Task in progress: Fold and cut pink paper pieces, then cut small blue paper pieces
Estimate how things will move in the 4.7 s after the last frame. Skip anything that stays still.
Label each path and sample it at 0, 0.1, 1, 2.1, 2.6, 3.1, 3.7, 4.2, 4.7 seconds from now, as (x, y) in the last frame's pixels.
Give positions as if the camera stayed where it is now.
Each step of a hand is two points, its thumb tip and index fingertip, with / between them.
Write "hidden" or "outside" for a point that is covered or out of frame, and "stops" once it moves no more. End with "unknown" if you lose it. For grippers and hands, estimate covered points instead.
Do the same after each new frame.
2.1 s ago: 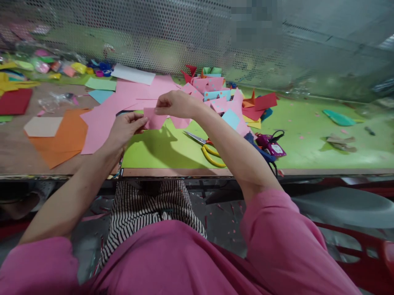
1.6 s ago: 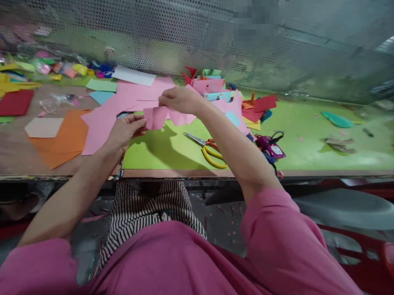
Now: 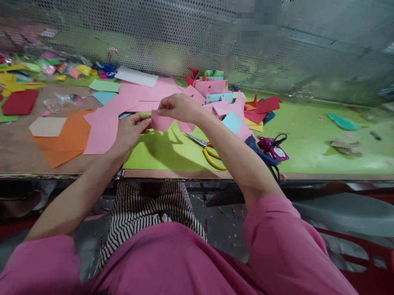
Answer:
pink paper glasses cutout: (171, 122) (172, 122) (163, 122) stops
left hand: (152, 119)/(152, 118) (152, 119)/(153, 119) (147, 112)/(148, 111) (161, 116)/(160, 114) (121, 94)/(127, 91) (150, 114)/(151, 114) (149, 113)/(152, 115) (150, 118)/(147, 119) (149, 120)/(149, 105)
right hand: (157, 111)/(159, 114) (157, 111)/(160, 115) (185, 118)/(182, 113) (182, 118)/(180, 114) (193, 109)/(191, 107) (180, 118)/(181, 117) stops

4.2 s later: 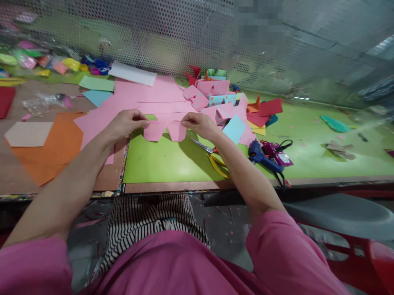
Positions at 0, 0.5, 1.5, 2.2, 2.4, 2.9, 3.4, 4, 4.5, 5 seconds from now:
pink paper glasses cutout: (166, 129) (165, 128) (169, 131) (171, 127) (171, 126) (168, 122) (169, 121) (170, 116) (170, 117) (169, 115)
left hand: (150, 123)/(147, 124) (149, 124)/(148, 107) (156, 129)/(151, 129) unknown
right hand: (182, 123)/(183, 125) (181, 122)/(183, 124) (161, 120)/(159, 122) (164, 117)/(161, 118) (163, 115)/(161, 116) (160, 112)/(156, 111) (186, 115)/(183, 115) (200, 109)/(195, 104) (223, 137)/(217, 138) (222, 136)/(217, 137)

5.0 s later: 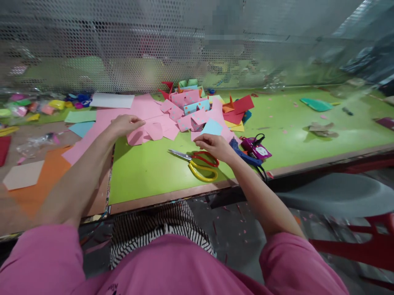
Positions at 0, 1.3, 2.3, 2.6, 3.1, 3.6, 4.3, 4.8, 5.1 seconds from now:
pink paper glasses cutout: (146, 132) (130, 150) (128, 155) (129, 153) (130, 155) (137, 151) (145, 135) stops
left hand: (148, 125)/(142, 126) (146, 161)/(140, 155) (127, 156)/(136, 156) (140, 154)/(136, 153) (140, 153)/(140, 153) (147, 156)/(145, 156) (130, 135)/(129, 126) (130, 129)/(131, 126) (138, 132)/(138, 128)
right hand: (195, 143)/(193, 143) (148, 152)/(160, 153) (148, 157)/(158, 157) (148, 156)/(158, 155) (148, 158)/(158, 157) (154, 150)/(162, 150) (156, 128)/(159, 125) (163, 125)/(161, 120) (220, 112)/(219, 114)

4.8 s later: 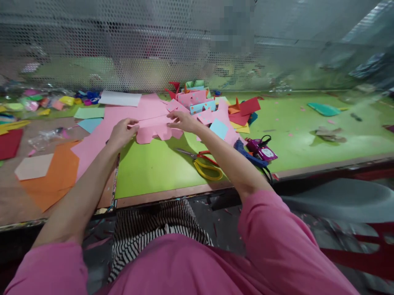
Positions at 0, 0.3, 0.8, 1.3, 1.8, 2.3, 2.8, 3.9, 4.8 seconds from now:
small light blue paper rectangle: (219, 129) (219, 129) (213, 134) (215, 130) (172, 156) (172, 167) (169, 168) (158, 167) (157, 167)
left hand: (137, 127)/(138, 124) (146, 129)/(146, 125) (183, 192)/(184, 193) (174, 198)/(177, 190) (164, 176)/(172, 165) (164, 186)/(161, 188) (156, 190)/(157, 189) (153, 184)/(152, 187) (151, 184)/(153, 182)
right hand: (169, 124)/(167, 119) (227, 112)/(226, 114) (214, 145)/(217, 134) (207, 139)/(210, 146) (164, 176)/(168, 177) (168, 188)/(166, 184) (169, 189)/(167, 186) (168, 180)/(171, 182) (171, 180)/(171, 181)

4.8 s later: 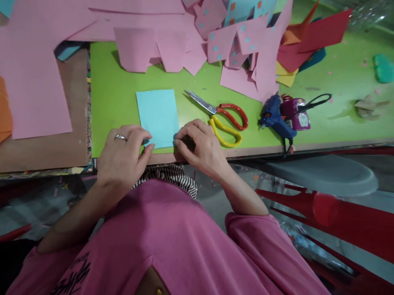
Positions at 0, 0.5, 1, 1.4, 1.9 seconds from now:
left hand: (149, 141)/(151, 139) (154, 160)/(169, 146) (129, 165)/(150, 150) (147, 162)/(160, 145) (157, 152)/(160, 148)
right hand: (177, 140)/(177, 140) (177, 152)/(167, 145) (179, 151)/(170, 145) (192, 148)/(182, 141) (221, 128)/(220, 107)

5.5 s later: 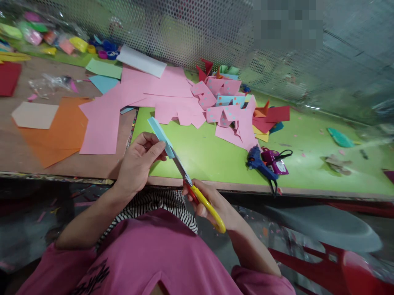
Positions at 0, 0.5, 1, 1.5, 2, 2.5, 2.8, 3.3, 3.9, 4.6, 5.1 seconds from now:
small light blue paper rectangle: (160, 136) (161, 136) (163, 140) (166, 143) (162, 149) (160, 151) (160, 152) (160, 152) (163, 154) (165, 156) (166, 156)
scissors with yellow and red handles: (193, 188) (193, 188) (193, 191) (191, 192) (189, 194) (188, 197) stops
left hand: (168, 141)/(157, 143) (168, 142)/(157, 143) (170, 147)/(159, 149) (161, 144)/(157, 148) (161, 145)/(155, 156) (152, 144)/(147, 160) (154, 143)/(148, 160) (154, 143)/(148, 160) (157, 147)/(150, 164) (154, 152)/(150, 170) (158, 156)/(154, 163)
right hand: (184, 205)/(181, 195) (193, 207)/(183, 197) (182, 210)/(185, 198) (182, 217)/(186, 202) (181, 214)/(184, 205) (183, 219)/(182, 207) (183, 215)/(182, 208) (182, 214)/(184, 210) (181, 216)/(185, 212) (181, 220)/(186, 212) (186, 220)/(183, 208)

